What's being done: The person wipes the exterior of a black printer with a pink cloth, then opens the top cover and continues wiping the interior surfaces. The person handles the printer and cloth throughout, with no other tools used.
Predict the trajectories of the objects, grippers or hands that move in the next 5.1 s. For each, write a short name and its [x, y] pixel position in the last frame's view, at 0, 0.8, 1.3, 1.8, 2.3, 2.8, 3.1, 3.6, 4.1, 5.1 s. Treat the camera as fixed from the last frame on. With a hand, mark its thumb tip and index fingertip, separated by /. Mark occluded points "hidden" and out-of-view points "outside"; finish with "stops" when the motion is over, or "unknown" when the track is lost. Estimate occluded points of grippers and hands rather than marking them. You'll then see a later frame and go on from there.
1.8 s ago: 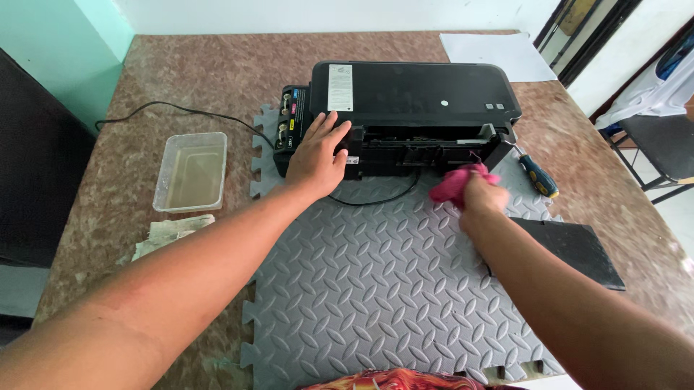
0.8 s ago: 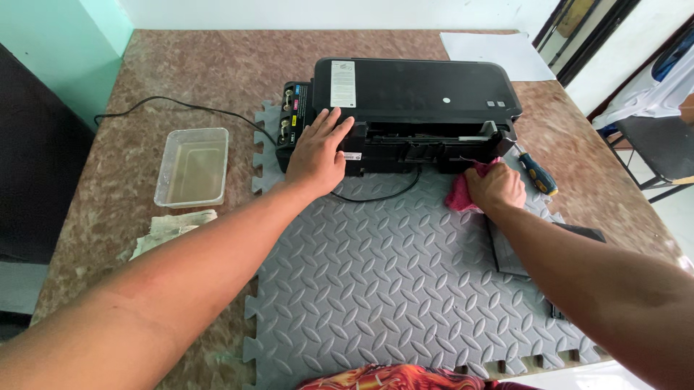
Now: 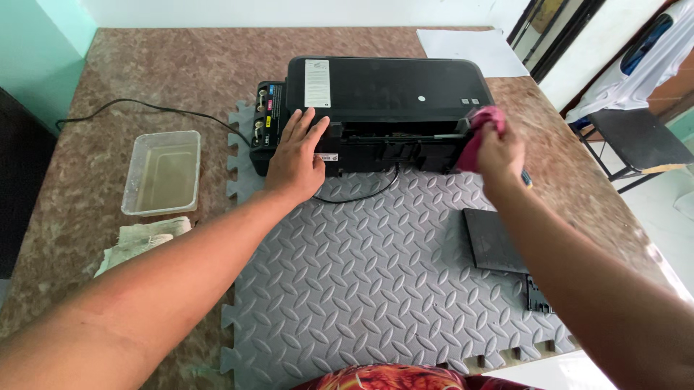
pink cloth: [477, 138] [489, 135] [478, 125] [465, 166] [475, 149] [466, 167] [479, 148] [474, 125] [466, 132] [476, 105]
left hand: [314, 156]/[324, 116] [331, 139]/[322, 117] [352, 129]/[328, 98] [412, 107]/[383, 80] [446, 109]/[419, 83] stops
right hand: [487, 126]/[479, 125] [498, 113]/[491, 117] [484, 125]/[486, 126] [476, 145]/[472, 148] [481, 138]/[473, 142] [472, 156]/[465, 154] [489, 138]/[483, 132] [483, 106]/[472, 103] [478, 110]/[467, 116] [489, 96]/[483, 79]

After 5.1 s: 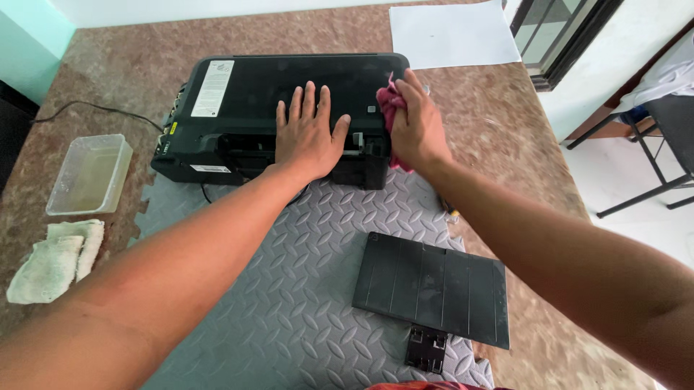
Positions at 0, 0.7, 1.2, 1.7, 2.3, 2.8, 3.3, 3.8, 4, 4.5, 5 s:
pink cloth: [390, 114] [401, 128] [414, 114] [382, 180] [364, 133] [391, 86] [341, 94] [369, 55] [387, 57] [411, 130] [417, 104]
right hand: [404, 103]/[400, 81] [410, 110]/[396, 98] [422, 78]/[405, 96] [399, 153]/[387, 160] [375, 141]/[372, 121] [393, 65]/[398, 65] [353, 96]/[341, 81] [372, 48]/[378, 53] [389, 48]/[399, 53] [421, 106]/[404, 111] [409, 74]/[397, 85]

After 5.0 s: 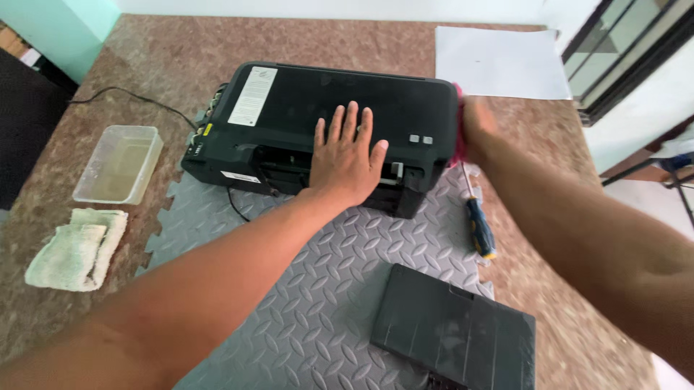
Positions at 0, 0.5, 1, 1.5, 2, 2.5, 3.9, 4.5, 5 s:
pink cloth: [459, 130] [458, 95] [447, 168] [409, 196] [404, 199] [418, 177] [255, 142] [211, 179] [195, 174]
left hand: [382, 144]/[365, 109] [384, 144]/[367, 110] [382, 145]/[365, 109] [380, 143]/[364, 106] [378, 141]/[361, 105] [271, 146]/[254, 115] [220, 181]/[215, 130] [186, 154]/[208, 159] [163, 134]/[190, 139]
right hand: [455, 98]/[441, 108] [442, 70]/[428, 85] [461, 138]/[442, 137] [438, 167]/[423, 166] [420, 168]/[409, 172] [444, 168]/[438, 167] [264, 144]/[263, 133] [202, 115]/[207, 132] [231, 159]/[227, 162]

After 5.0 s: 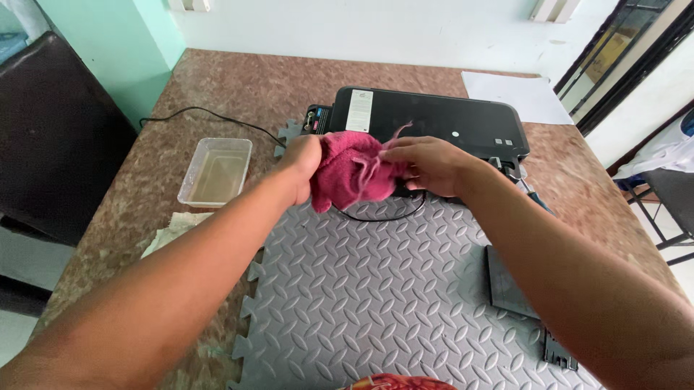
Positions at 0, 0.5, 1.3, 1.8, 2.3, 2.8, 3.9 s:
pink cloth: [350, 169] [368, 169] [352, 162] [366, 165] [355, 155] stops
left hand: [326, 137]/[343, 142] [343, 139]/[358, 151] [333, 150]/[305, 135] [369, 165]/[338, 135] [341, 133]/[313, 126] [340, 137]/[317, 127] [342, 128]/[324, 130]
right hand: [393, 154]/[388, 157] [395, 127]/[379, 139] [358, 152]/[359, 145] [410, 132]/[418, 122] [454, 148]/[469, 132] [469, 149]/[470, 136] [500, 177]/[514, 168]

